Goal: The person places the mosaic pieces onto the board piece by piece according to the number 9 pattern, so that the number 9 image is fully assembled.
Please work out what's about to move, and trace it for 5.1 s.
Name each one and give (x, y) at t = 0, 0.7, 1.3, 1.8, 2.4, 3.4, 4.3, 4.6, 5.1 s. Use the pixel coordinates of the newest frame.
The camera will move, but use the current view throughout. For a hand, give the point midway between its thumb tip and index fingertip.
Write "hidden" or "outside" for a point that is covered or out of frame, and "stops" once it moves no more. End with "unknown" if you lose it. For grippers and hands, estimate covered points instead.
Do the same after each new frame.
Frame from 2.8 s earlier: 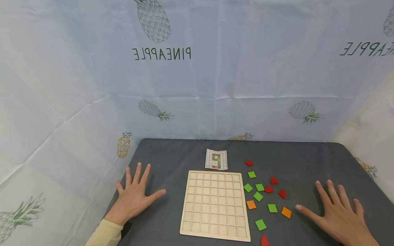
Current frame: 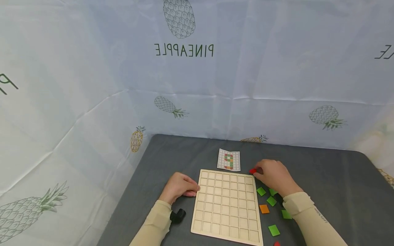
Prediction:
red quarter-circle tile: (253, 172) (224, 178) (218, 182) stops
right hand: (256, 176) (227, 181) (219, 185) (221, 186) (221, 186) (235, 183) (270, 180) stops

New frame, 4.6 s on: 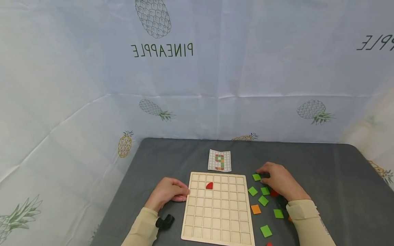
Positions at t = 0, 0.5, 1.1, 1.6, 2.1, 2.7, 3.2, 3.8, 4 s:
green square tile: (257, 177) (257, 177) (256, 177) (256, 177) (253, 178) (238, 181) (219, 184) (217, 185) (216, 186)
right hand: (260, 180) (260, 180) (260, 181) (260, 182) (257, 182) (241, 186) (222, 187) stops

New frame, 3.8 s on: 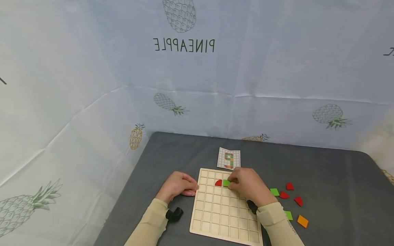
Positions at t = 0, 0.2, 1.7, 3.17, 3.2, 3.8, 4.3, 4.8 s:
right hand: (230, 187) (230, 187) (229, 187) (282, 188) (283, 189) (277, 194) stops

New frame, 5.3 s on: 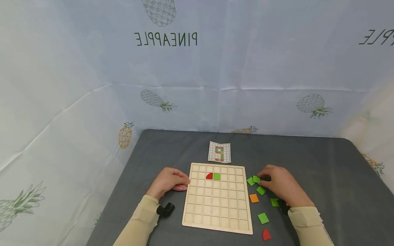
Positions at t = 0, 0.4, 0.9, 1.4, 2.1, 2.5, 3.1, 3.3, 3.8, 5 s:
green square tile: (256, 179) (241, 177) (217, 179) (210, 183) stops
right hand: (259, 183) (242, 181) (219, 182) (211, 185) (211, 184) (211, 184) (217, 182) (233, 179) (277, 187) (290, 191)

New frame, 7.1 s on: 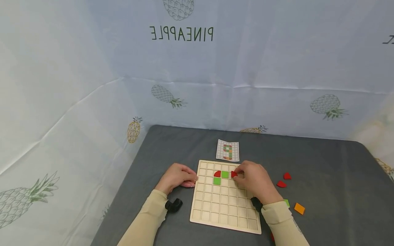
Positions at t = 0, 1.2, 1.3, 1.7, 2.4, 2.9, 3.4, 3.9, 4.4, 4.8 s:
right hand: (236, 178) (235, 178) (235, 178) (235, 178) (235, 178) (234, 178) (235, 178) (235, 178) (235, 178) (248, 180)

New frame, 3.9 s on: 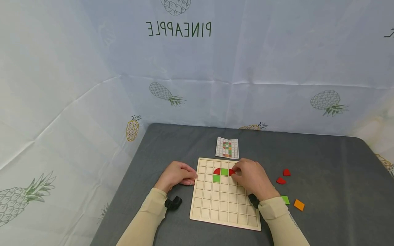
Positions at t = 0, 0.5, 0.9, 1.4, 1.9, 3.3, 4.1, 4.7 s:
green square tile: (286, 200) (286, 200) (286, 200) (286, 200) (286, 200) (252, 182) (236, 180) (233, 180)
right hand: (234, 175) (234, 175) (248, 177) (279, 195) (287, 204) (253, 187) (236, 183) (235, 184)

